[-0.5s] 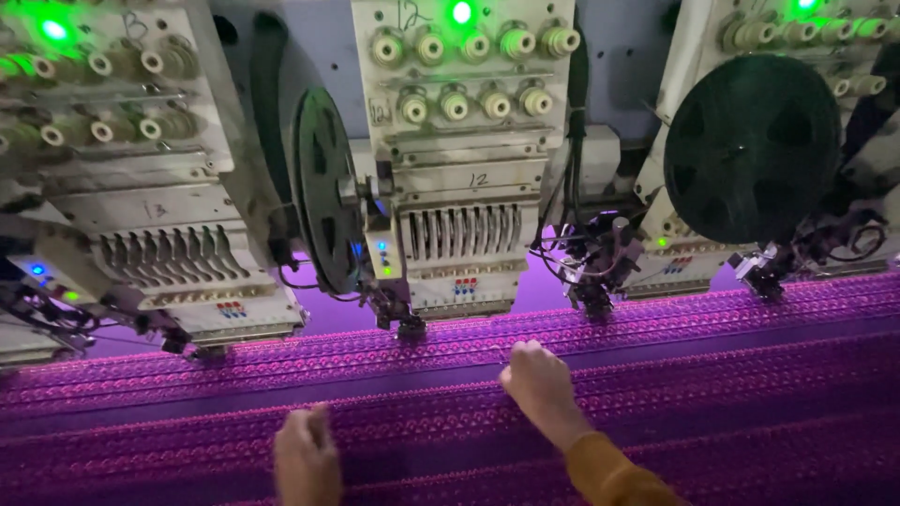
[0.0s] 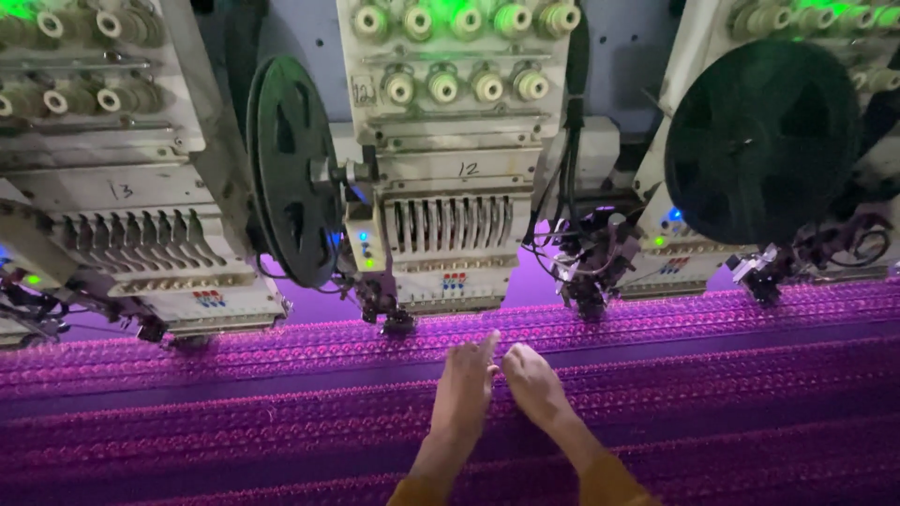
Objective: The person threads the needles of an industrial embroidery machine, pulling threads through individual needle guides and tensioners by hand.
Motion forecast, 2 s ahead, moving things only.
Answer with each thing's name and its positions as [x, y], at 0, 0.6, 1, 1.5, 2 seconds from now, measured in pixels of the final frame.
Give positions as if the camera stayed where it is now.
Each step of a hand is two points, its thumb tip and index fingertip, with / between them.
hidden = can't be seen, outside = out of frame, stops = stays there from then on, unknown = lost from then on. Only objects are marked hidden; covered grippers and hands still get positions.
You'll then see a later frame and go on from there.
loose thin white thread: hidden [478, 368] [478, 368] [499, 367] [505, 376]
left hand: [483, 368]/[492, 332] [524, 453]/[537, 444] [492, 486]/[488, 490] [489, 373]/[487, 400] [560, 451]/[552, 469]
right hand: [510, 353]/[515, 372] [550, 406]/[490, 422] [513, 466]/[506, 483] [532, 431]/[521, 429] [602, 430]/[556, 404]

